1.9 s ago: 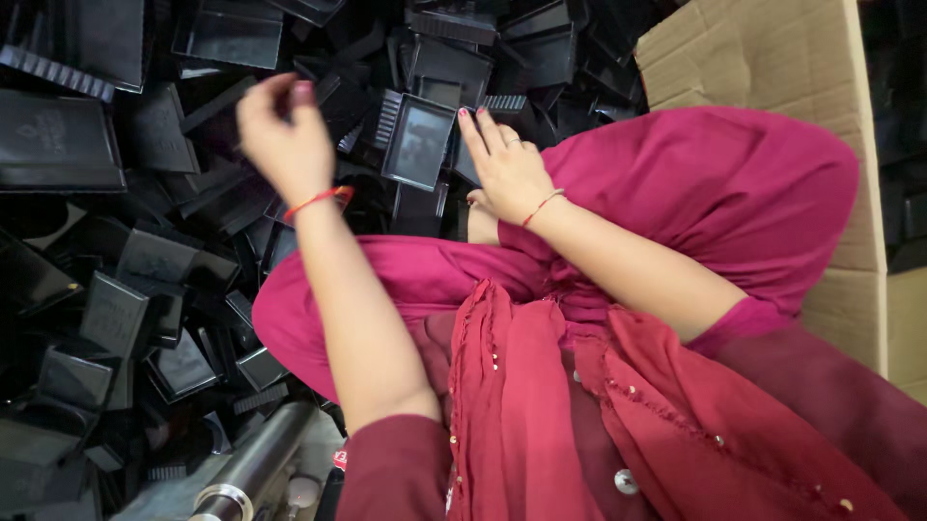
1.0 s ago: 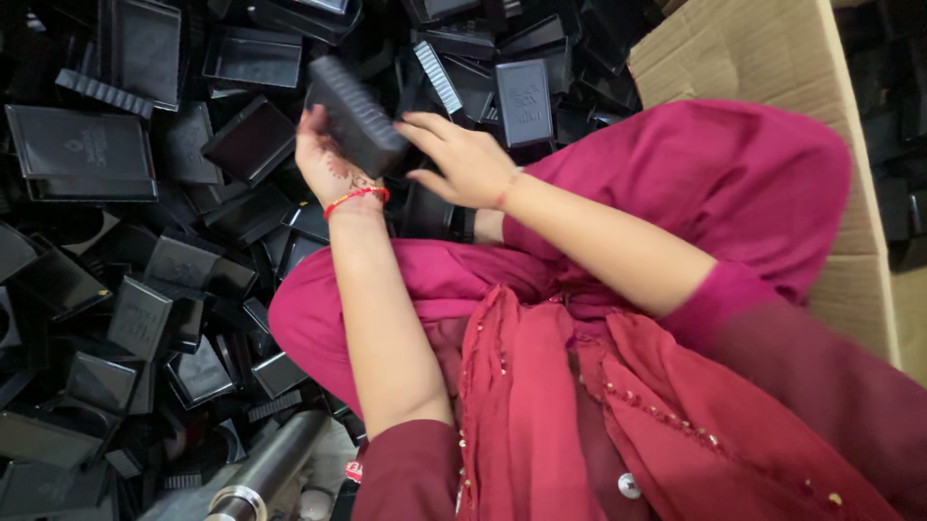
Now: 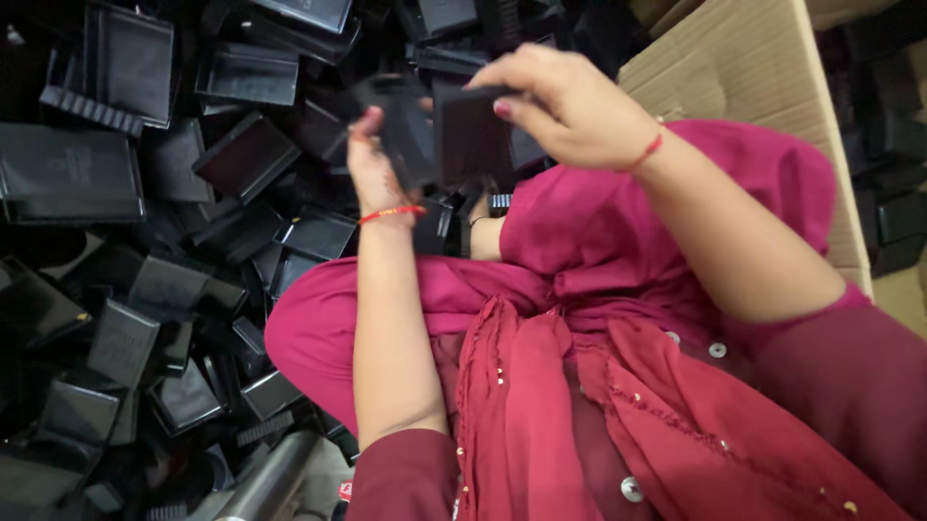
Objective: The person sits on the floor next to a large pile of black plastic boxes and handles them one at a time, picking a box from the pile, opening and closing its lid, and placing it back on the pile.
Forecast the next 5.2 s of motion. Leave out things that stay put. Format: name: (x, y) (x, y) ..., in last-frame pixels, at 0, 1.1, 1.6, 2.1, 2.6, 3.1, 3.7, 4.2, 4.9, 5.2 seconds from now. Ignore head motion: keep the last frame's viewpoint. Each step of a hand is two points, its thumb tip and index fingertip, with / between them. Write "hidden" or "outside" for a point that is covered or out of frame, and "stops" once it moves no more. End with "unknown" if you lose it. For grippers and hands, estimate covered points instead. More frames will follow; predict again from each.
black ribbed plastic box tray: (533, 129) (533, 129) (533, 129) (533, 129) (533, 129) (533, 129) (533, 129) (533, 129) (533, 129) (510, 161)
black ribbed plastic box tray: (397, 130) (473, 145) (467, 143) (477, 163) (481, 155) (480, 155) (479, 173) (456, 185) hidden hidden
black plastic box lid: (471, 135) (499, 152) (495, 153) (508, 157) (504, 156) (504, 153) (488, 160) (460, 190) hidden hidden
left hand: (373, 105)/(412, 94) (502, 184)/(466, 96) (496, 182)/(456, 94) (495, 195)/(459, 105) (504, 200)/(470, 103) (505, 195)/(471, 108) (493, 189)/(453, 118) (397, 160)/(427, 157) (334, 133)/(347, 137) (395, 125)/(403, 128)
right hand: (506, 110)/(483, 90) (515, 176)/(498, 121) (515, 176)/(493, 128) (532, 172)/(509, 125) (526, 191)/(512, 155) (534, 179)/(511, 134) (520, 216)/(494, 162) (494, 230)/(488, 178) (507, 131)/(524, 65) (514, 151)/(515, 86)

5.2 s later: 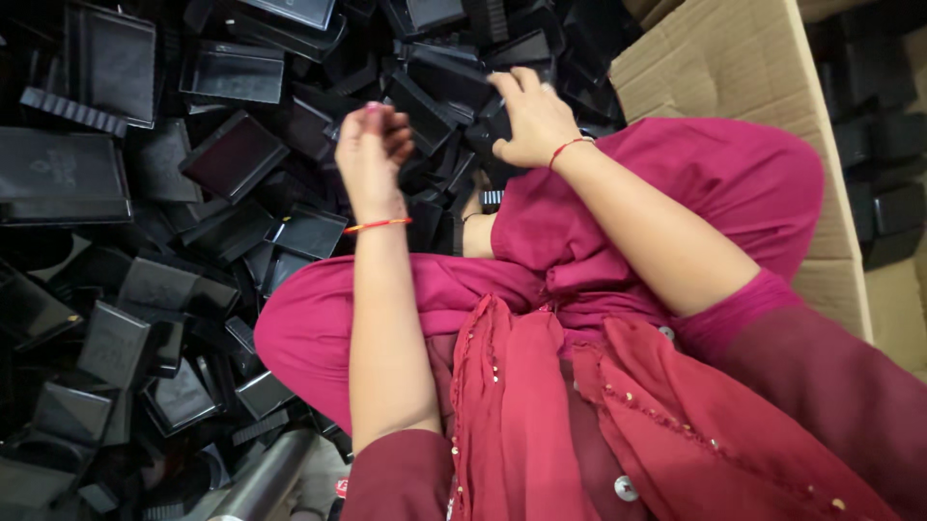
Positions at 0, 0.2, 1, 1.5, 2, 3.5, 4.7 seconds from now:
black ribbed plastic box tray: (491, 142) (424, 74) (301, 118) (399, 94) (427, 64) hidden hidden
black plastic box lid: hidden hidden (375, 31) (476, 107) (457, 111) hidden hidden
left hand: (374, 110)/(384, 112) (402, 111)/(403, 102) (297, 122)/(321, 97) (381, 131)/(400, 73) (458, 154)/(411, 76) (286, 126)/(314, 135) (404, 146)/(425, 118)
right hand: (499, 133)/(497, 66) (457, 88)/(484, 43) (403, 30)/(401, 22) (491, 163)/(480, 90) (488, 170)/(456, 116) (443, 193)/(427, 152) (459, 178)/(448, 114)

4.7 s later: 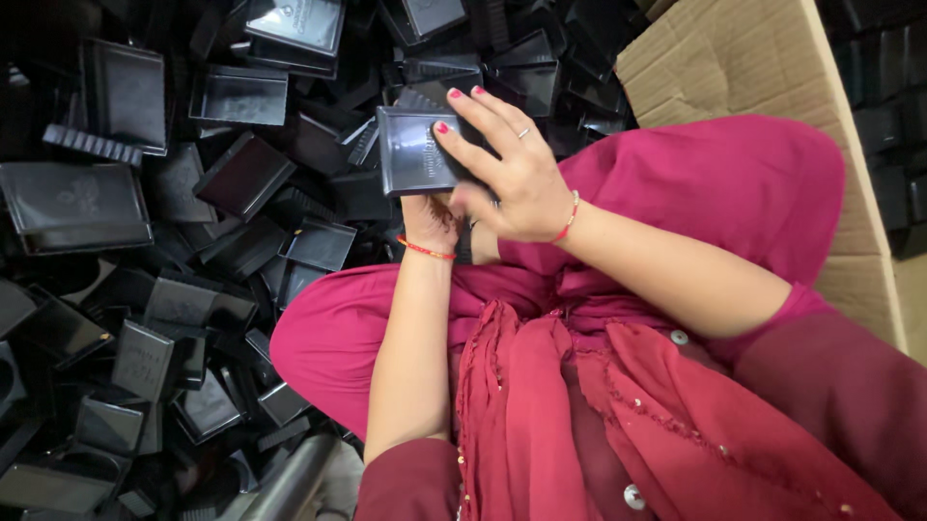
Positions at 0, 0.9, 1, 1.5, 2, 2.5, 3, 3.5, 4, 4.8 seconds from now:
black ribbed plastic box tray: (435, 123) (437, 155) (440, 156) (450, 154) (438, 152) (441, 158) (440, 161) (428, 188) hidden hidden
black plastic box lid: (423, 151) (454, 126) (459, 115) (451, 125) (484, 88) (447, 131) (445, 142) (434, 195) hidden hidden
black ribbed plastic box tray: hidden hidden hidden hidden hidden hidden (443, 102) (443, 102) (443, 102) (409, 145)
left hand: (410, 158)/(430, 129) (458, 171)/(410, 93) (459, 169)/(407, 90) (451, 166)/(412, 94) (430, 174)/(401, 96) (449, 170)/(407, 99) (440, 165)/(401, 110) (356, 144)/(396, 156) (272, 154)/(302, 144) (376, 113)/(369, 105)
right hand: (462, 192)/(447, 132) (480, 167)/(459, 110) (488, 156)/(471, 102) (486, 158)/(462, 116) (524, 112)/(492, 73) (481, 170)/(454, 128) (475, 190)/(442, 135) (461, 222)/(446, 182) (805, 80)/(845, 40) (428, 141)/(434, 152)

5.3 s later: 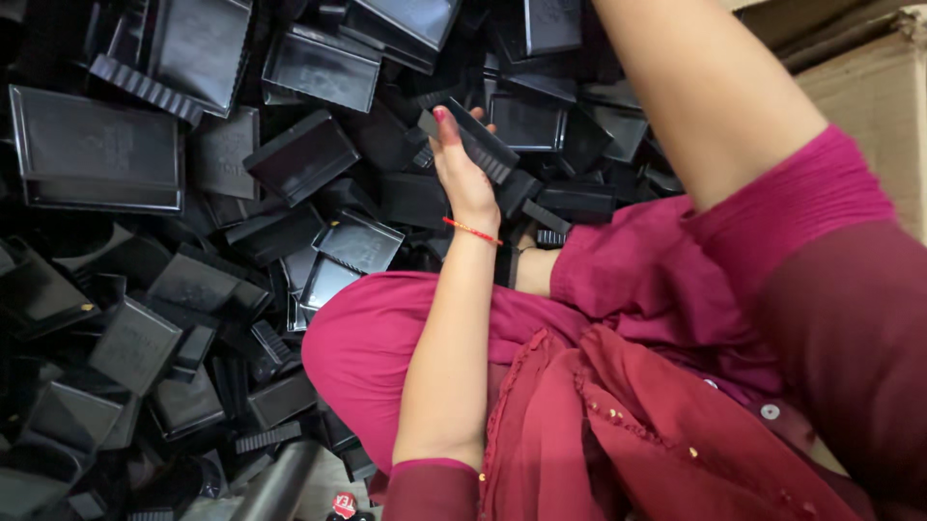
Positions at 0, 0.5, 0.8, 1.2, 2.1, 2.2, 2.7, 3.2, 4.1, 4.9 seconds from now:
black ribbed plastic box tray: (468, 140) (462, 137) (459, 133) (541, 157) (529, 162) (519, 163) (515, 171) (687, 193) hidden hidden
black plastic box lid: hidden outside (550, 66) (588, 151) (563, 163) (551, 171) (531, 159) (703, 188) hidden hidden
black ribbed plastic box tray: hidden hidden hidden hidden (583, 134) (583, 134) (583, 134) (583, 134) (493, 169) (448, 144)
left hand: (439, 117)/(457, 108) (424, 113)/(437, 96) (424, 117)/(433, 84) (575, 194)/(548, 108) (570, 210)/(527, 123) (561, 211)/(519, 129) (501, 183)/(490, 115) (472, 167)/(510, 157) (463, 116)/(450, 88) (388, 118)/(437, 98)
right hand: (491, 41)/(505, 27) (511, 28)/outside (543, 64)/(499, 24) (588, 198)/(580, 137) (583, 199)/(564, 153) (573, 202)/(550, 162) (556, 216)/(551, 163) (715, 248)/(749, 209) (522, 196)/(515, 193) (512, 124)/(510, 97)

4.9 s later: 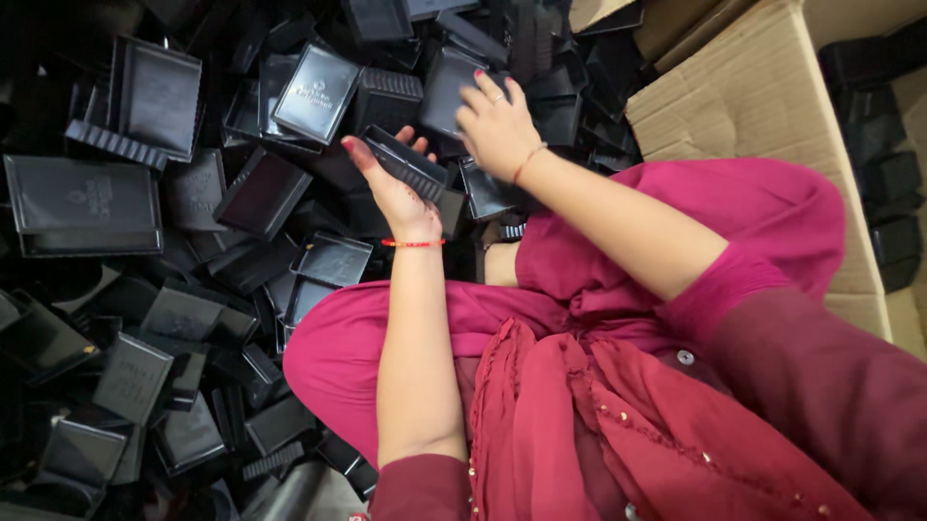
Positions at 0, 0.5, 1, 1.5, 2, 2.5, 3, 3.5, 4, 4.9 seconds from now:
black ribbed plastic box tray: (406, 164) (473, 183) (470, 181) (480, 169) (488, 173) (488, 178) (459, 186) (537, 201) hidden hidden
black plastic box lid: (452, 91) (525, 167) (497, 161) (508, 151) (526, 142) (502, 161) (464, 170) (544, 192) hidden hidden
left hand: (344, 147)/(392, 124) (430, 148)/(488, 125) (416, 162)/(452, 119) (463, 184)/(460, 118) (480, 190)/(459, 125) (494, 192)/(454, 129) (418, 174)/(431, 144) (397, 163)/(449, 159) (348, 148)/(371, 152) (417, 142)/(445, 138)
right hand: (465, 138)/(459, 113) (540, 99)/(531, 117) (493, 202)/(496, 148) (503, 198)/(499, 123) (529, 179)/(508, 120) (521, 189)/(491, 153) (500, 210)/(477, 166) (599, 218)/(594, 168) (521, 204)/(517, 175) (549, 34)/outside

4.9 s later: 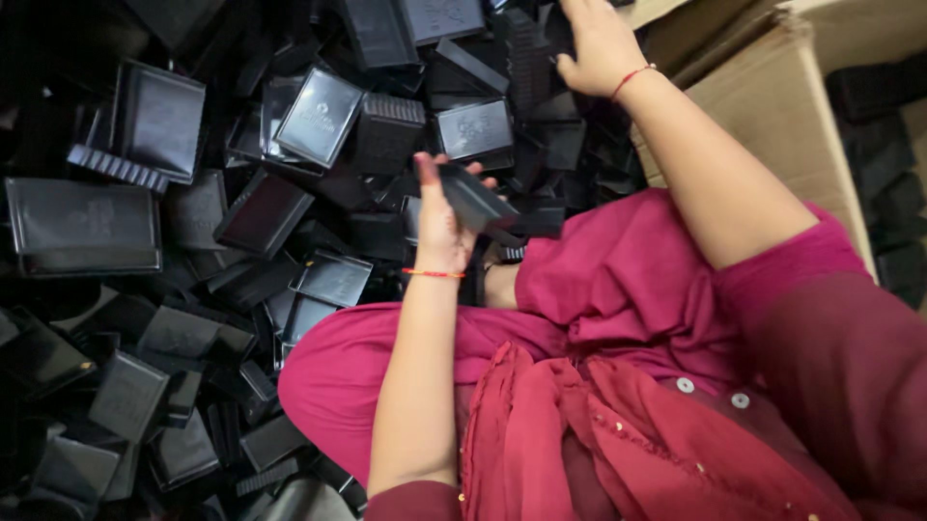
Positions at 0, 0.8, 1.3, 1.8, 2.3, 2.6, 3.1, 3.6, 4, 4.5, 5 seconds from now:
black ribbed plastic box tray: (475, 198) (452, 198) (475, 196) (473, 190) (468, 193) (466, 192) (467, 223) hidden hidden hidden hidden
black plastic box lid: hidden (467, 140) (497, 185) (498, 191) (490, 195) (480, 191) (469, 230) hidden hidden hidden hidden
left hand: (418, 161)/(447, 156) (397, 166)/(420, 149) (441, 194)/(431, 134) (502, 222)/(466, 145) (502, 226)/(462, 152) (504, 226)/(457, 156) (397, 180)/(433, 194) (339, 172)/(381, 170) (411, 169)/(426, 173) (388, 181)/(413, 165) (395, 180)/(399, 173)
right hand: (552, 56)/outside (491, 125)/(504, 112) (520, 219)/(502, 171) (525, 223)/(501, 180) (523, 228)/(501, 190) (516, 241)/(490, 200) (487, 257)/(477, 212) (769, 116)/(814, 91) (514, 166)/(514, 158) (488, 211)/(483, 186) (515, 118)/(519, 122)

